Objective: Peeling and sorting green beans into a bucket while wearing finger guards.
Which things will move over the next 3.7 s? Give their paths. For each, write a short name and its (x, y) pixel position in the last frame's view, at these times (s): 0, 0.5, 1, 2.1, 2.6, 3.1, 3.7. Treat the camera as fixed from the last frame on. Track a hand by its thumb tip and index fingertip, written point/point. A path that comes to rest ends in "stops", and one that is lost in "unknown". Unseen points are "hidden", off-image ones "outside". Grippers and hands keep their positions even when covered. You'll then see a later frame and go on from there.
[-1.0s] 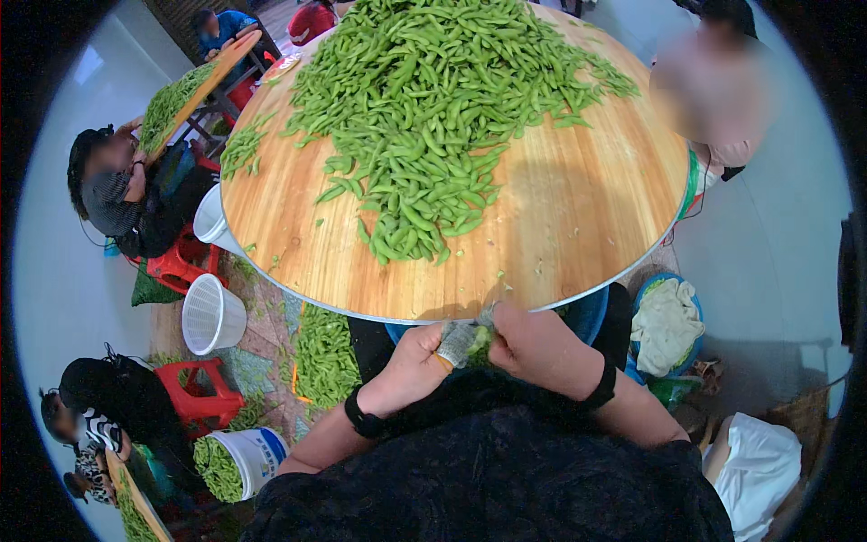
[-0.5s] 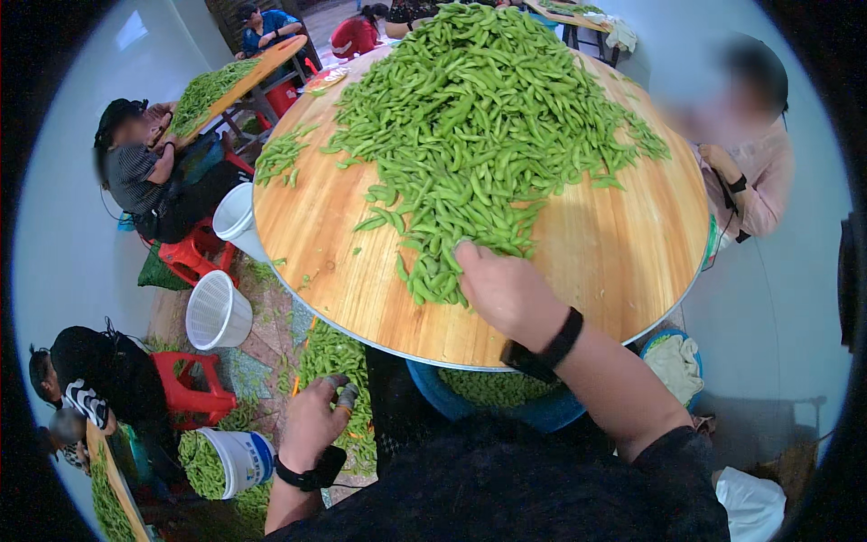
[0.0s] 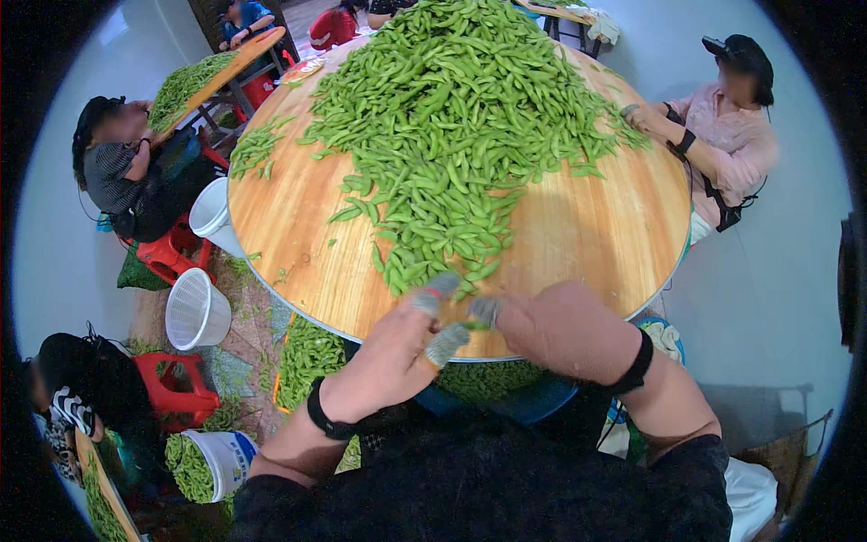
green bean pod: (473, 325) (501, 325) (511, 343) (486, 377) (493, 381) (522, 369) (330, 380)
small red-handled tool: hidden (541, 381) hidden hidden hidden (563, 366) hidden
left hand: (454, 339)/(461, 314) (486, 354)/(485, 340) (492, 369)/(496, 364) (473, 399)/(488, 384) (479, 384)/(485, 368) (497, 378)/(509, 366) (349, 390)/(345, 368)
right hand: (520, 331)/(513, 318) (519, 342)/(509, 331) (521, 349)/(512, 341) (497, 380)/(507, 364) (504, 398)/(519, 387) (545, 364)/(554, 351) (504, 251)/(508, 232)

